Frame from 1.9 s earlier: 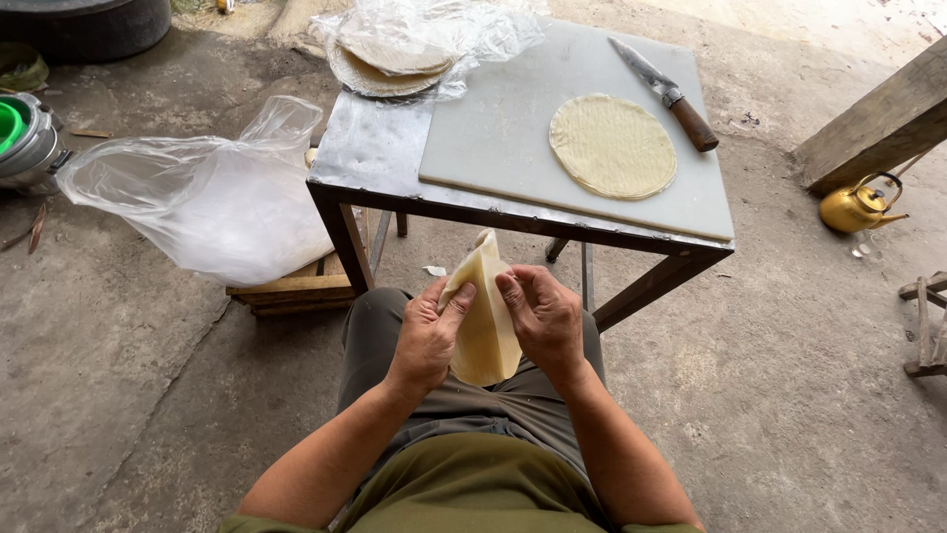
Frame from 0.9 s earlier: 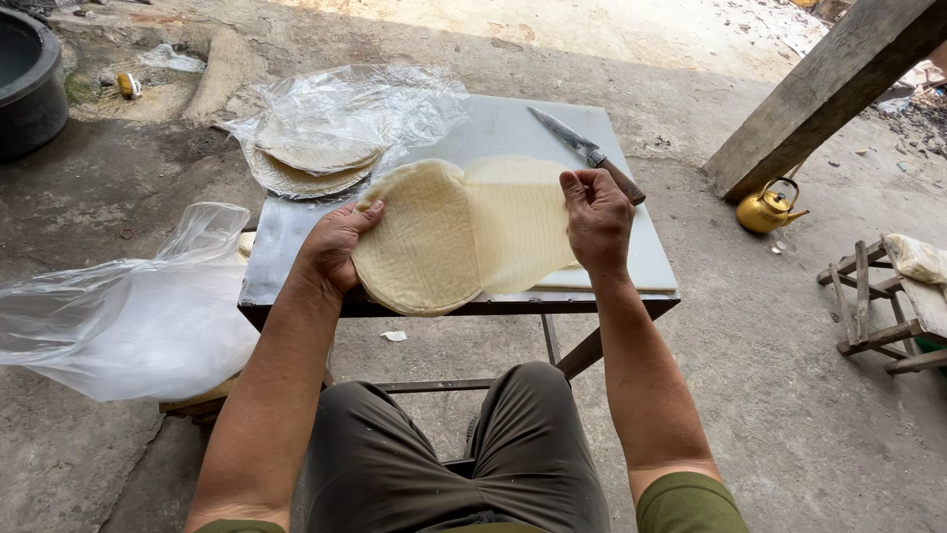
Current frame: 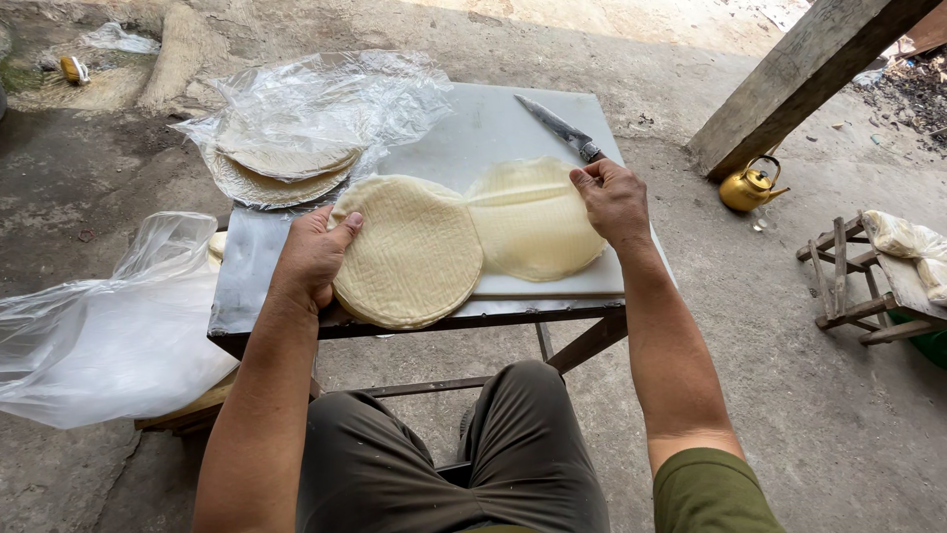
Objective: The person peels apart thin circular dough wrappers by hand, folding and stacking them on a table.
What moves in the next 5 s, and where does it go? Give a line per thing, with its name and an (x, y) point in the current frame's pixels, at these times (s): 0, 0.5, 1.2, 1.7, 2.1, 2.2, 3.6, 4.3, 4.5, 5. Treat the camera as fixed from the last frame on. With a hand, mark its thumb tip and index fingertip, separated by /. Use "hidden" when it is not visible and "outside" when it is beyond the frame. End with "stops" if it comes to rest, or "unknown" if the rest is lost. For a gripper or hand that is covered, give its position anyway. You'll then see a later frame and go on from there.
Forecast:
stack of round dough wrappers: (405, 252) (405, 247) (405, 247) (402, 252) (400, 253) (400, 254) (379, 269) (370, 269) (374, 270) (368, 295)
thin round dough wrapper: (539, 230) (543, 216) (547, 208) (547, 213) (545, 215) (544, 215) (553, 226) stops
left hand: (359, 214)/(366, 206) (356, 215)/(363, 209) (355, 215)/(363, 210) (357, 214)/(365, 206) (357, 215)/(365, 207) (358, 215)/(365, 208) (313, 229)/(326, 212) (342, 307)/(334, 272) (341, 302)/(331, 267) (341, 287)/(303, 254)
right hand: (572, 172)/(580, 181) (585, 171)/(593, 179) (503, 231)/(520, 236) (500, 229)/(516, 232) (503, 220)/(514, 221) (498, 221)/(511, 222) (447, 287)/(450, 254) (375, 324)/(376, 305) (371, 323)/(374, 295) (417, 247)/(417, 253)

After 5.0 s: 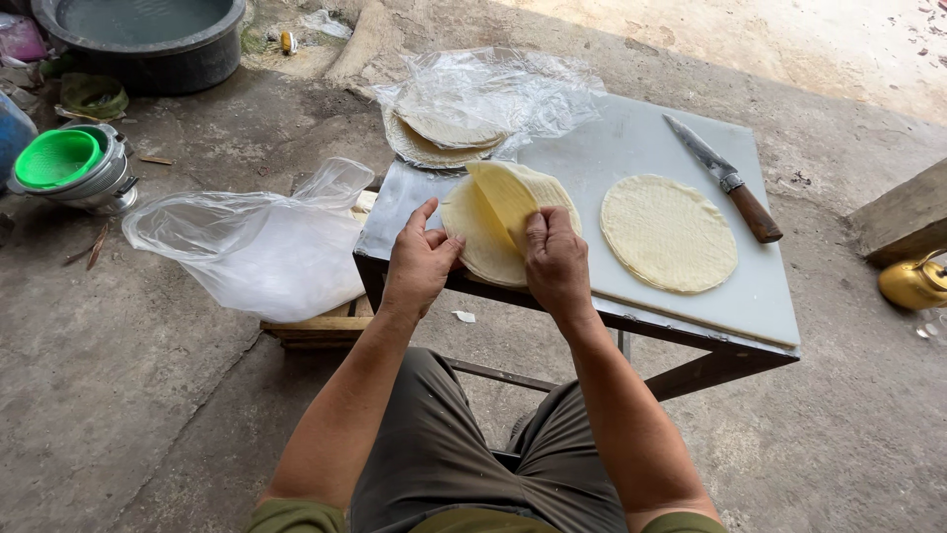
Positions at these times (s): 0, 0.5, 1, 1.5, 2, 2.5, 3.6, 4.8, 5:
thin round dough wrapper: (506, 201) (549, 194) (514, 210) (523, 138) (636, 74) (519, 311) (563, 376) (561, 388) (554, 419)
left hand: (460, 235)/(435, 202) (460, 232)/(445, 188) (429, 186)/(476, 184) (457, 172)/(478, 184) (480, 160)/(492, 166) (462, 292)/(514, 275) (512, 372)/(546, 315) (519, 388)/(548, 333) (540, 393)/(563, 359)
right hand: (535, 216)/(532, 224) (590, 209)/(584, 198) (507, 272)/(489, 255) (586, 114)/(579, 113) (694, 49)/(672, 44) (499, 395)/(503, 352) (537, 398)/(524, 387) (541, 394)/(532, 394) (542, 397)/(538, 399)

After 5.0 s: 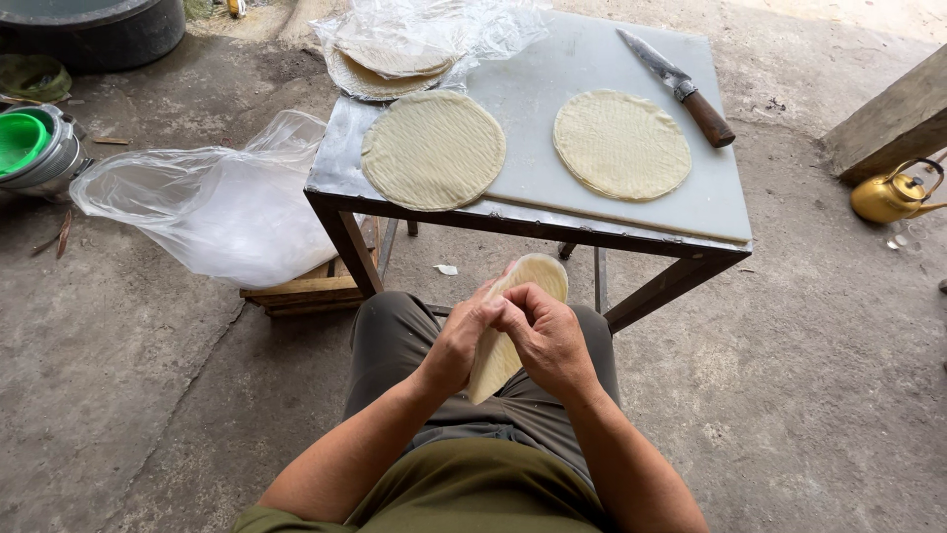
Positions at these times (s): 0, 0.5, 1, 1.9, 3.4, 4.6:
thin round dough wrapper: (511, 323) (490, 330) (510, 285) (508, 307) (525, 311) (483, 316)
left hand: (491, 296)/(517, 268) (495, 298)/(496, 306) (510, 302)/(505, 304) (508, 294)/(509, 293) (493, 299)/(503, 285) (481, 276)/(496, 275)
right hand: (497, 303)/(495, 309) (500, 307)/(502, 312) (508, 295)/(512, 300) (515, 291)/(520, 287) (539, 283)/(545, 284) (514, 283)/(517, 265)

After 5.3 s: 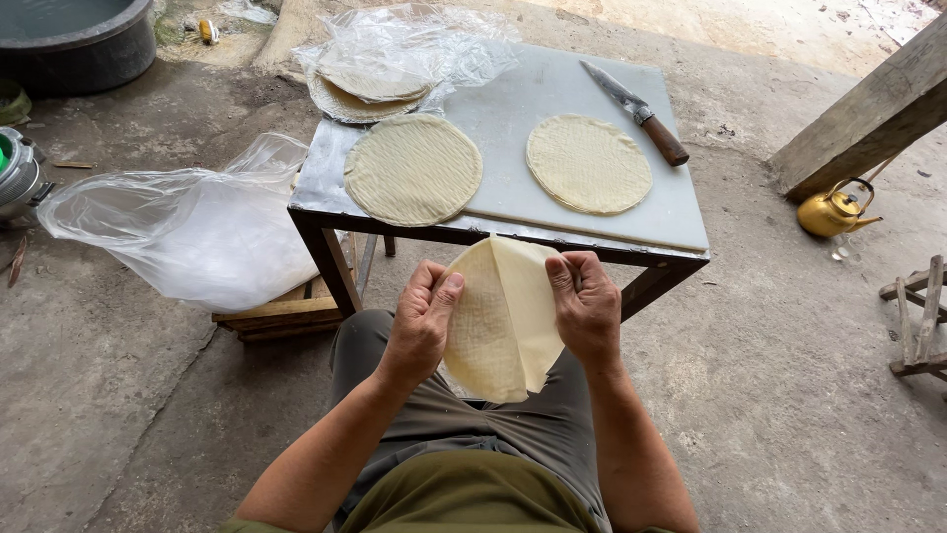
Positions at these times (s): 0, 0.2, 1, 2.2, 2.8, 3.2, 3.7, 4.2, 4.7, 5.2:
thin round dough wrapper: (476, 321) (460, 296) (372, 330) (379, 338) (381, 335) (380, 329) (423, 292) (473, 295) (484, 316) (482, 320)
thin round dough wrapper: (533, 306) (549, 283) (637, 219) (582, 154) (588, 158) stops
left hand: (456, 277)/(459, 290) (411, 276)/(417, 282) (331, 294)/(338, 298) (340, 308)/(347, 310) (340, 303)/(346, 308) (339, 297)/(347, 301) (384, 265)/(391, 271) (446, 290)/(461, 285) (481, 305)/(476, 288) (495, 332)/(487, 281)
right hand: (552, 262)/(553, 269) (594, 256)/(586, 266) (636, 147)/(637, 163) (626, 109)/(629, 115) (620, 149)/(640, 121) (636, 150)/(645, 132) (495, 271)/(494, 249) (485, 287)/(480, 271) (498, 309)/(487, 304) (504, 309)/(483, 296)

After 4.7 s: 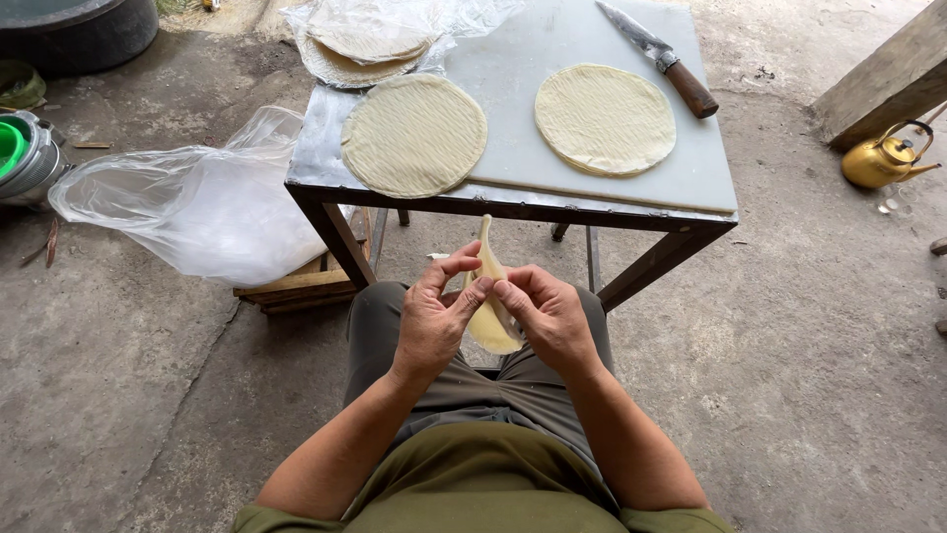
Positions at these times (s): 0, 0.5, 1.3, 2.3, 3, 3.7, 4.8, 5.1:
thin round dough wrapper: (490, 296) (488, 301) (504, 298) (495, 314) (492, 324) (510, 313) (509, 301) (492, 304)
left hand: (485, 286)/(481, 267) (501, 313)/(492, 259) (500, 312)/(494, 302) (485, 295)/(486, 297) (480, 288)/(486, 288) (485, 292)/(492, 293) (504, 291)/(501, 288) (491, 276)/(492, 279)
right hand: (505, 289)/(493, 283) (511, 288)/(489, 274) (505, 300)/(499, 300) (512, 293)/(508, 302) (527, 285)/(522, 301) (522, 301)/(522, 313) (511, 301)/(508, 300) (530, 287)/(527, 287)

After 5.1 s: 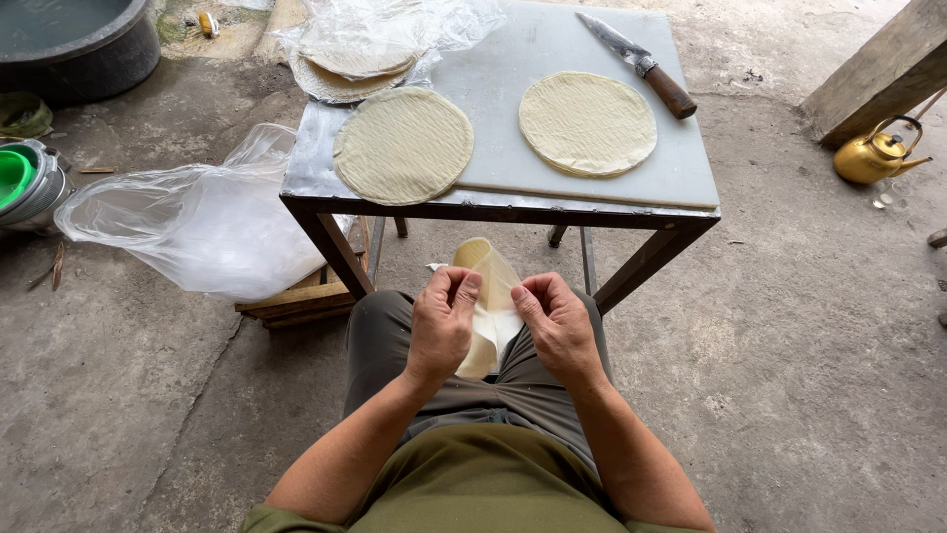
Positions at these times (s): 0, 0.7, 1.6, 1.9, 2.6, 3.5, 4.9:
thin round dough wrapper: (481, 308) (498, 310) (497, 318) (471, 308) (456, 282) (404, 287) (368, 294)
thin round dough wrapper: hidden hidden (518, 278) (514, 284) (524, 266) (521, 256) (583, 127)
left hand: (478, 280)/(480, 284) (484, 284)/(480, 272) (476, 293)/(479, 282) (456, 272)/(466, 272) (431, 266)/(443, 276) (333, 277)/(341, 276) (327, 281)/(337, 276)
right hand: (517, 289)/(514, 290) (502, 301)/(504, 299) (509, 289)/(510, 286) (529, 280)/(526, 280) (542, 263)/(540, 265) (580, 199)/(573, 205) (617, 79)/(623, 82)

